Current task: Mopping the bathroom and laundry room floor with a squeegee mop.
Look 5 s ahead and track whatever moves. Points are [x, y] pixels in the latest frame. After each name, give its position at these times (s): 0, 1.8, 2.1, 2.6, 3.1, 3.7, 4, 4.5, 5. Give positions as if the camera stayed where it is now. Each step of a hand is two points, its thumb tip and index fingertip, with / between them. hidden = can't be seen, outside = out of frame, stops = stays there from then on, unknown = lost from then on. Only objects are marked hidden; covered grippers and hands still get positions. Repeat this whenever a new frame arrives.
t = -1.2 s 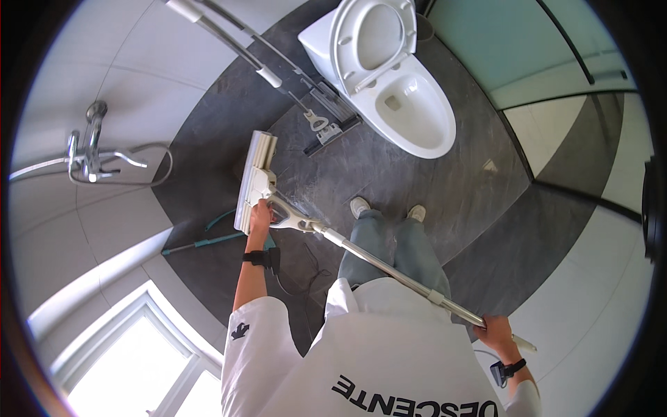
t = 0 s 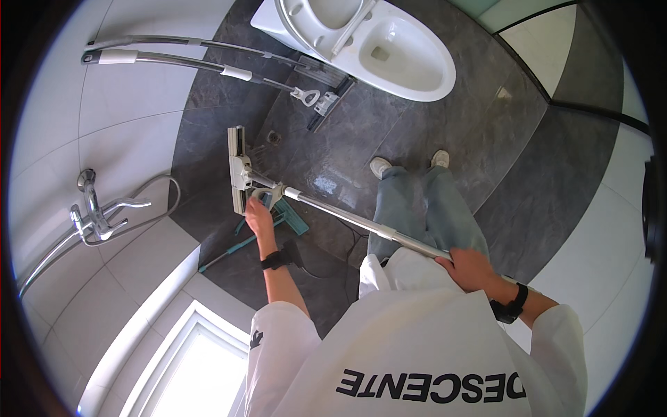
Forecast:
cream sponge mop with metal pole: [349, 217] [361, 225] [394, 227] [410, 234] [443, 225] [483, 171] [506, 150] [545, 107] [566, 86]
left hand: [251, 198]/[259, 201] [299, 230]/[321, 210] [328, 202]/[333, 205] [328, 224]/[345, 223] [321, 245]/[348, 233] [365, 207]/[372, 206] [375, 209]/[381, 208] [445, 158]/[452, 157] [503, 104]/[508, 103]
right hand: [439, 260]/[455, 264] [525, 262]/[530, 259] [491, 266]/[498, 260] [495, 251]/[499, 244] [511, 220]/[513, 215] [550, 167]/[550, 165] [570, 142]/[570, 139] [596, 94]/[594, 90] [601, 71]/[600, 70]

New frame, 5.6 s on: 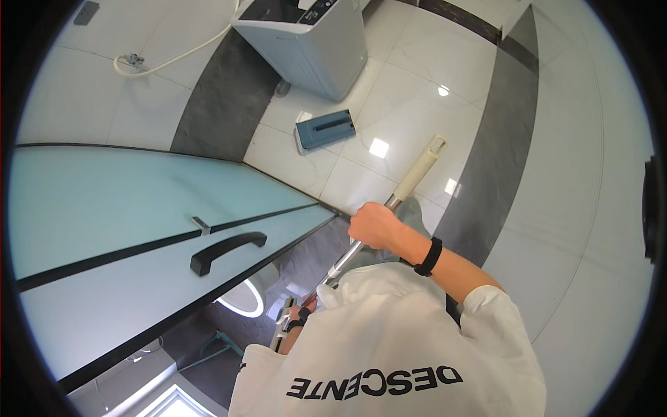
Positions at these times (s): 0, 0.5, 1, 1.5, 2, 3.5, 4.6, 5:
cream sponge mop with metal pole: [339, 267] [352, 215] [370, 177] [374, 136] [390, 126] [354, 144] [369, 84] [350, 105]
left hand: [301, 284]/[302, 285] [318, 267]/[317, 268] [341, 243]/[345, 242] [362, 206]/[364, 206] [384, 201]/[386, 202] [367, 209]/[369, 206] [356, 138]/[359, 139] [320, 135]/[322, 135]
right hand: [367, 232]/[368, 232] [391, 141]/[393, 142] [377, 102]/[373, 99] [359, 62]/[350, 61] [367, 55]/[359, 55] [314, 90]/[309, 91] [373, 26]/[360, 23] [427, 43]/[424, 37]

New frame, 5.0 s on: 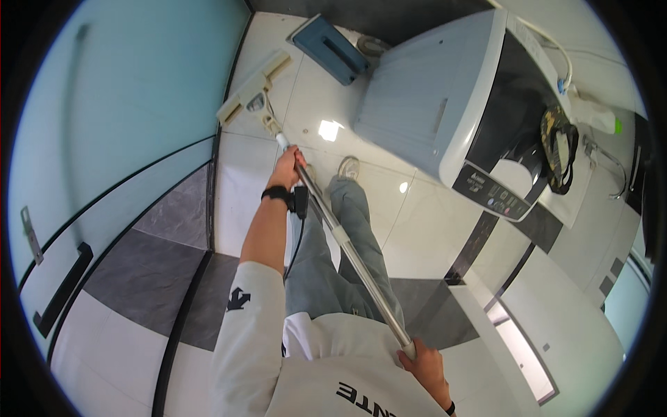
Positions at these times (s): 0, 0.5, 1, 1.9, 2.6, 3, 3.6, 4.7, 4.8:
cream sponge mop with metal pole: [331, 222] [343, 263] [373, 278] [352, 249] [340, 164] [423, 239] [387, 244] [397, 281] [416, 268]
left hand: [295, 145]/[295, 150] [312, 196]/[308, 203] [287, 197]/[284, 203] [295, 175]/[296, 180] [355, 165]/[347, 169] [429, 235]/[423, 236] [409, 242]/[401, 243] [412, 259]/[396, 263] [435, 258]/[424, 260]
right hand: [402, 353]/[413, 345] [426, 377]/[431, 374] [501, 356]/[510, 353] [468, 382]/[477, 363] [425, 273]/[427, 248] [501, 305]/[500, 283] [480, 308]/[478, 292] [488, 314]/[485, 300] [506, 316]/[504, 300]

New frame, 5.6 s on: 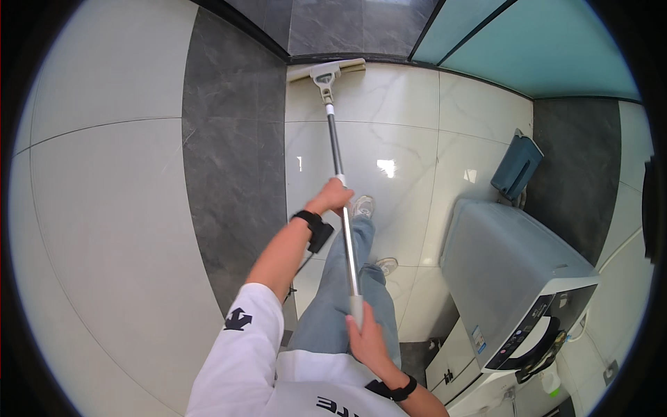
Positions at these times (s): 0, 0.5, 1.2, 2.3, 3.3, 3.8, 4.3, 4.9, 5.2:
cream sponge mop with metal pole: [340, 175] [336, 213] [367, 319] [375, 316] [402, 250] [403, 322] [374, 379] [383, 368] [396, 317]
left hand: [351, 195]/[344, 199] [346, 224]/[343, 227] [371, 326]/[367, 320] [374, 325]/[367, 315] [388, 237]/[383, 239] [397, 318]/[390, 318] [370, 380]/[362, 380] [382, 375]/[374, 369] [400, 322]/[388, 310]
right hand: [348, 322]/[360, 307] [343, 345]/[355, 329] [360, 416]/[373, 404] [339, 410]/[346, 404] [363, 360]/[374, 353] [356, 401]/[361, 395] outside outside [365, 397]/[374, 390]

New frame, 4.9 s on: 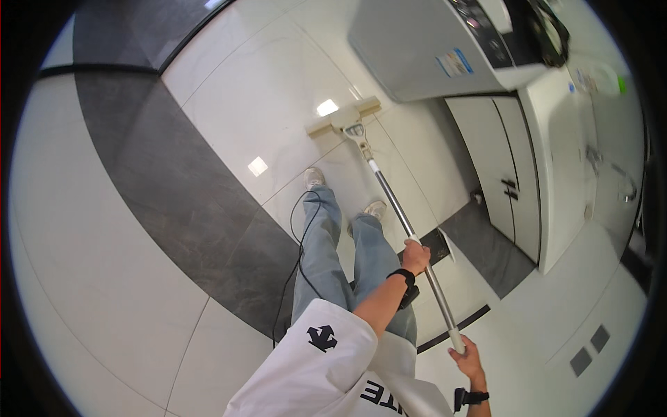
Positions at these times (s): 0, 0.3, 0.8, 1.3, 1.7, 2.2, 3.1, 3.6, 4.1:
cream sponge mop with metal pole: [410, 231] [335, 137] [247, 106] [396, 244] [427, 280] [336, 183] [390, 279] [413, 301] [330, 230]
left hand: [420, 243]/[405, 244] [356, 146]/[338, 150] [273, 111]/[263, 116] [415, 256]/[399, 253] [447, 303]/[435, 302] [362, 201]/[348, 198] [412, 285]/[402, 286] [434, 315]/[424, 313] [344, 227]/[328, 229]
right hand: [447, 348]/[452, 334] [395, 271]/[401, 252] [303, 202]/[307, 186] [449, 324]/[455, 315] [463, 364]/[466, 362] [399, 277]/[409, 266] [454, 334]/[461, 327] [460, 360]/[466, 357] [396, 298]/[399, 292]

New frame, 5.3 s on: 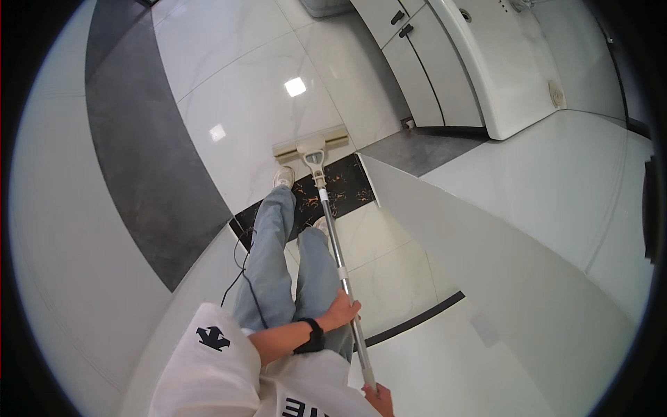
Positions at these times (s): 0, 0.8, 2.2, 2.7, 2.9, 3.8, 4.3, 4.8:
cream sponge mop with metal pole: [342, 271] [342, 131] [332, 159] [332, 205] [333, 168] [319, 230] [316, 264] [287, 196]
left hand: [356, 300]/[345, 296] [350, 162]/[339, 154] [336, 194]/[323, 183] [336, 242]/[322, 227] [335, 204]/[323, 192] [332, 250]/[329, 261] [329, 271]/[331, 278] [312, 216]/[311, 222]
right hand: [365, 384]/[362, 389] [328, 251]/[317, 258] [316, 287]/[299, 302] [308, 338]/[299, 353] [296, 296]/[288, 310] [329, 368]/[309, 392] [333, 365]/[325, 377] [301, 340]/[307, 343]

